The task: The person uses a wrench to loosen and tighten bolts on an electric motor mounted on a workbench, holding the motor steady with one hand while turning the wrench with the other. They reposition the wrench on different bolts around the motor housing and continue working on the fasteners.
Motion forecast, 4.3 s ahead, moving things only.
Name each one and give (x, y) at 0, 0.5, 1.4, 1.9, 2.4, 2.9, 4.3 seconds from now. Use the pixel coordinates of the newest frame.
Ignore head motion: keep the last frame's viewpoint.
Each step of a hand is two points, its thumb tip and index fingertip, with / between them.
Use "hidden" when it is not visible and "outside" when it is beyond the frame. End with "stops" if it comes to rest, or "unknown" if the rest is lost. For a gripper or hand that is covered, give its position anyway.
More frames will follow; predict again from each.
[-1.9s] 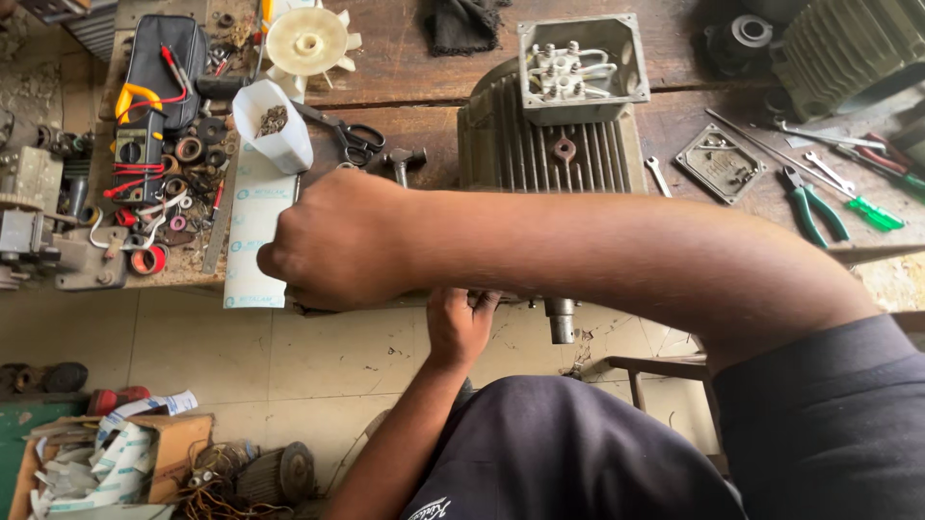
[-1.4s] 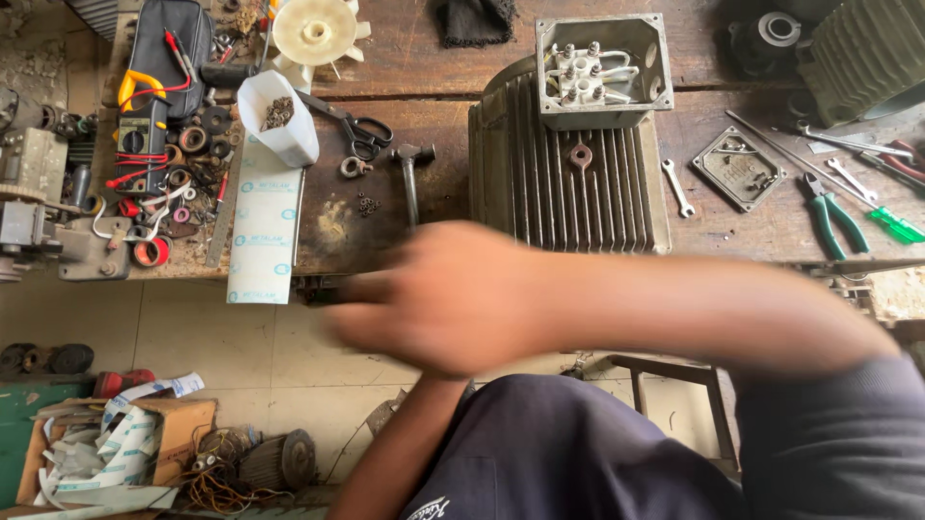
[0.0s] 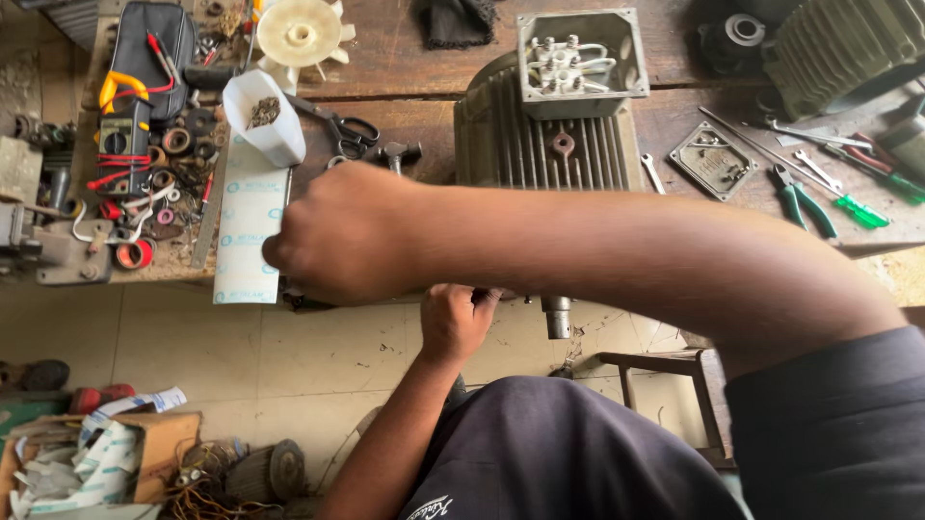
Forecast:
long steel socket wrench: hidden hidden hidden (578, 277) (568, 275) (562, 291) (610, 305)
left hand: (501, 284)/(491, 278) (505, 303)/(493, 285) (481, 279)/(476, 267) (480, 272)/(473, 268) (478, 270)/(470, 266) (477, 284)/(468, 278) (555, 293)/(557, 288)
right hand: (302, 282)/(315, 257) (298, 312)/(302, 307) (229, 377)/(282, 344) (731, 318)/(714, 327) (636, 288)/(637, 255) (611, 299)/(633, 292) (667, 327)/(663, 301)

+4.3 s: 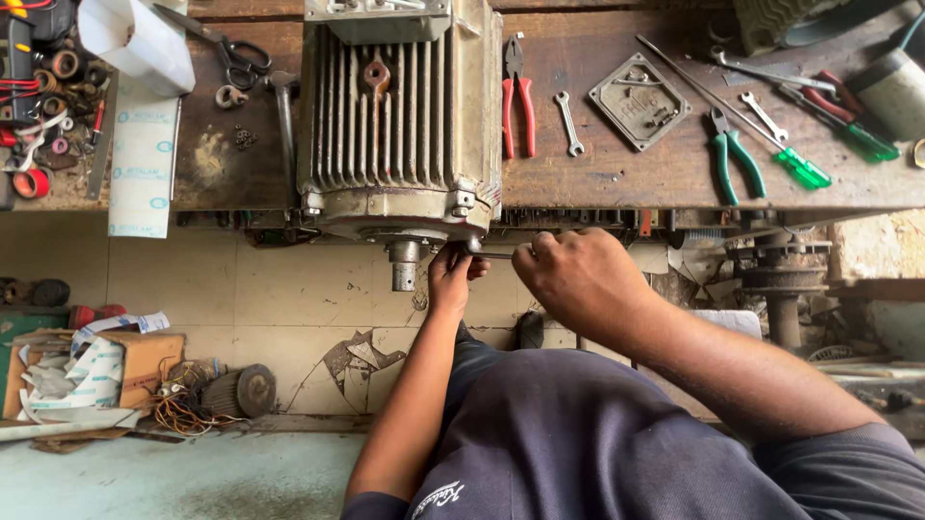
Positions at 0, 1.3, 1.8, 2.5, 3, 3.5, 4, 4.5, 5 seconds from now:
long steel socket wrench: (509, 257) (534, 269) (510, 258) (534, 251) (468, 259) (544, 259) (494, 247) (515, 258) (535, 267)
left hand: (471, 241)/(475, 235) (465, 255)/(468, 244) (476, 249)/(477, 237) (479, 236)/(482, 237) (472, 252)/(475, 254) (476, 242)/(481, 233) (485, 232)/(488, 224) (483, 234)/(487, 235) (474, 250)/(479, 246)
right hand: (540, 284)/(539, 256) (577, 301)/(582, 267) (538, 289)/(545, 258) (578, 265)/(568, 247) (434, 282)/(441, 282) (589, 274)/(584, 260) (530, 273)/(535, 269) (469, 266)/(462, 243) (571, 280)/(569, 267)

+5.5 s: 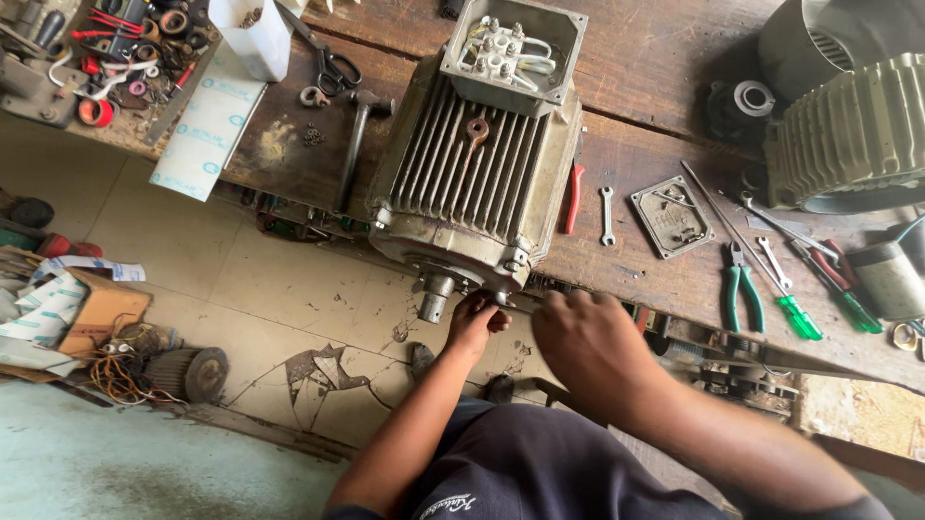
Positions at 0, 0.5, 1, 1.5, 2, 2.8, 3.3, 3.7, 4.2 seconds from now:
long steel socket wrench: (528, 309) (546, 333) (498, 329) (543, 316) (527, 313) (508, 323) (511, 336) (548, 323) (555, 314)
left hand: (500, 295)/(501, 286) (501, 291)/(505, 292) (478, 307)/(481, 302) (497, 303)/(498, 296) (502, 295)/(508, 291) (504, 290)/(511, 291) (475, 309)/(484, 305) (494, 303)/(509, 295) (502, 291)/(509, 288)
right hand: (559, 345)/(559, 321) (587, 358)/(575, 346) (492, 336)/(498, 330) (570, 341)/(559, 315) (548, 364)/(551, 324) (509, 325)/(499, 312) (526, 350)/(527, 341) (595, 346)/(578, 325) (600, 334)/(598, 325)

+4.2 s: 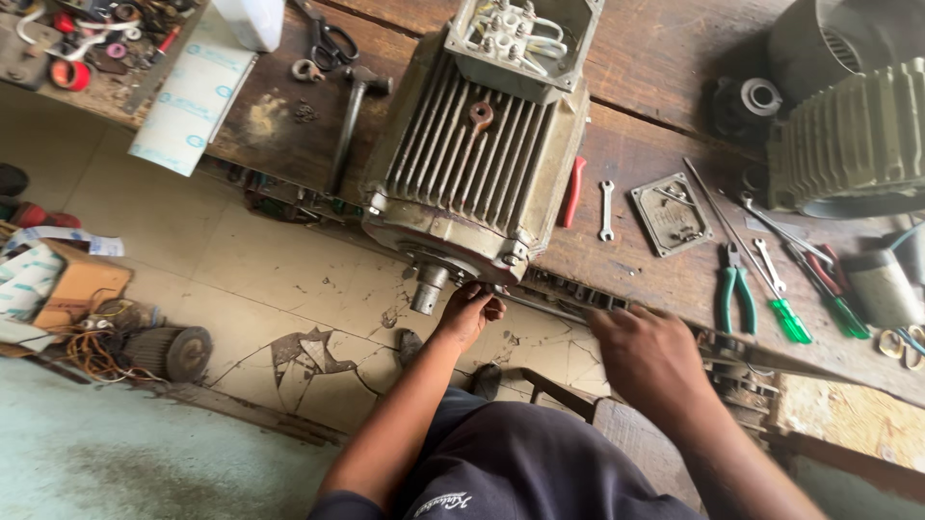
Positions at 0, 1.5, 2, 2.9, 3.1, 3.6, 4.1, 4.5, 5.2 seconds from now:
long steel socket wrench: (549, 308) (494, 289) (533, 323) (545, 324) (513, 296) (535, 305) (556, 314) (552, 317) (544, 323)
left hand: (495, 281)/(503, 279) (493, 283)/(498, 281) (493, 283)/(502, 286) (488, 298)/(498, 288) (492, 287)/(499, 283) (500, 279)/(506, 273) (499, 279)/(507, 278) (493, 280)/(496, 284) (488, 300)/(498, 289)
right hand: (594, 330)/(592, 321) (513, 312)/(507, 295) (561, 339)/(555, 330) (594, 350)/(578, 326) (541, 317)/(526, 299) (500, 313)/(497, 303) (594, 341)/(602, 336) (447, 300)/(441, 291) (586, 343)/(570, 325)

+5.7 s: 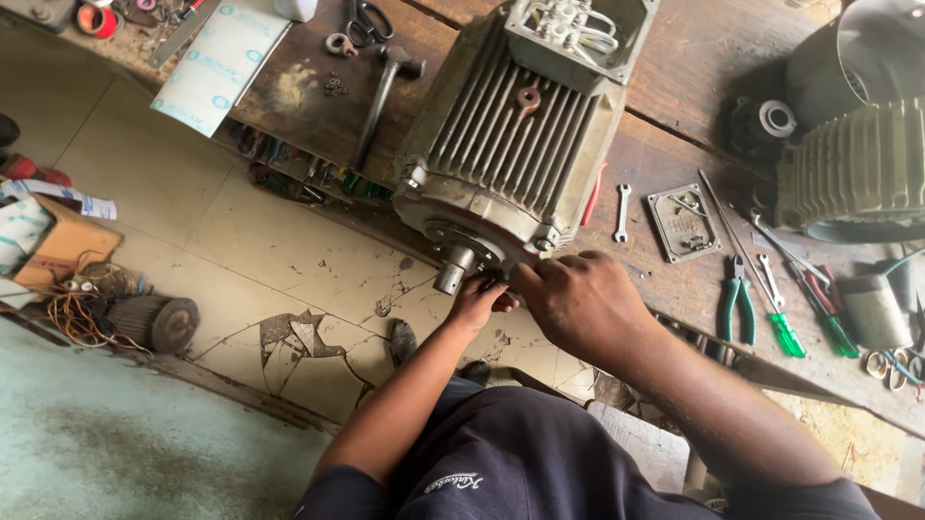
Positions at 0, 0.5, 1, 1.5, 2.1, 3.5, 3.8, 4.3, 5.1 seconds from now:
long steel socket wrench: (562, 311) (570, 305) (562, 307) (554, 309) (523, 286) (520, 330) (535, 319) (530, 299) (532, 315)
left hand: (512, 273)/(519, 269) (514, 270)/(519, 270) (501, 278)/(505, 279) (496, 283)/(503, 275) (510, 276)/(514, 270) (481, 295)/(494, 288) (483, 282)/(492, 274) (488, 274)/(497, 278) (483, 280)/(491, 280)
right hand: (524, 285)/(529, 282) (610, 327)/(606, 315) (456, 305)/(456, 283) (601, 332)/(589, 319) (562, 300)/(553, 284) (542, 351)/(546, 338) (578, 356)/(579, 335) (582, 322)/(583, 316) (579, 343)/(587, 340)

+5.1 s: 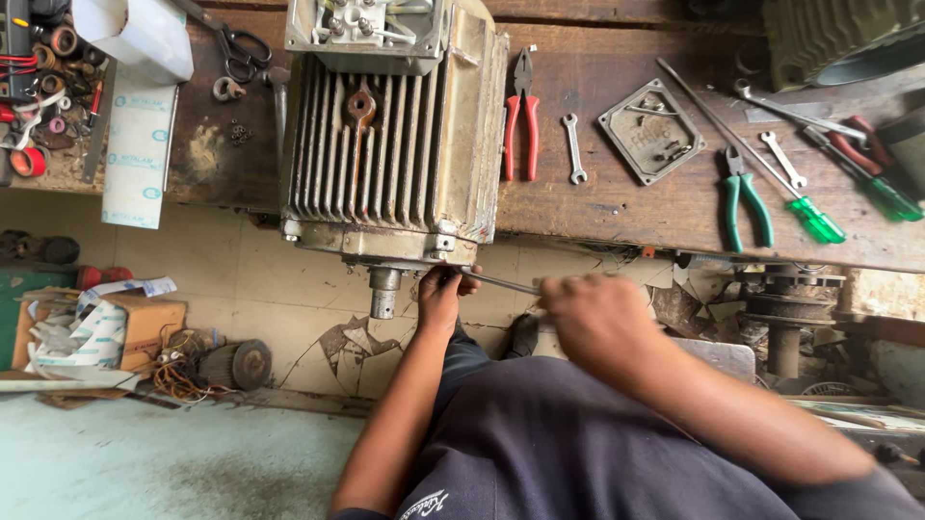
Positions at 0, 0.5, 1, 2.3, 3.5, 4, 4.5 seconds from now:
long steel socket wrench: (510, 285) (475, 280) (490, 303) (527, 269) (480, 289) (484, 297) (512, 287)
left hand: (461, 259)/(471, 255) (441, 271)/(448, 261) (440, 283)/(452, 269) (471, 244)/(484, 237) (451, 283)/(461, 276) (437, 285)/(450, 277) (469, 265)/(474, 259)
right hand: (553, 308)/(561, 301) (488, 278)/(491, 269) (522, 312)/(524, 303) (569, 286)/(580, 283) (487, 286)/(488, 277) (520, 303)/(512, 291) (570, 322)/(548, 283)

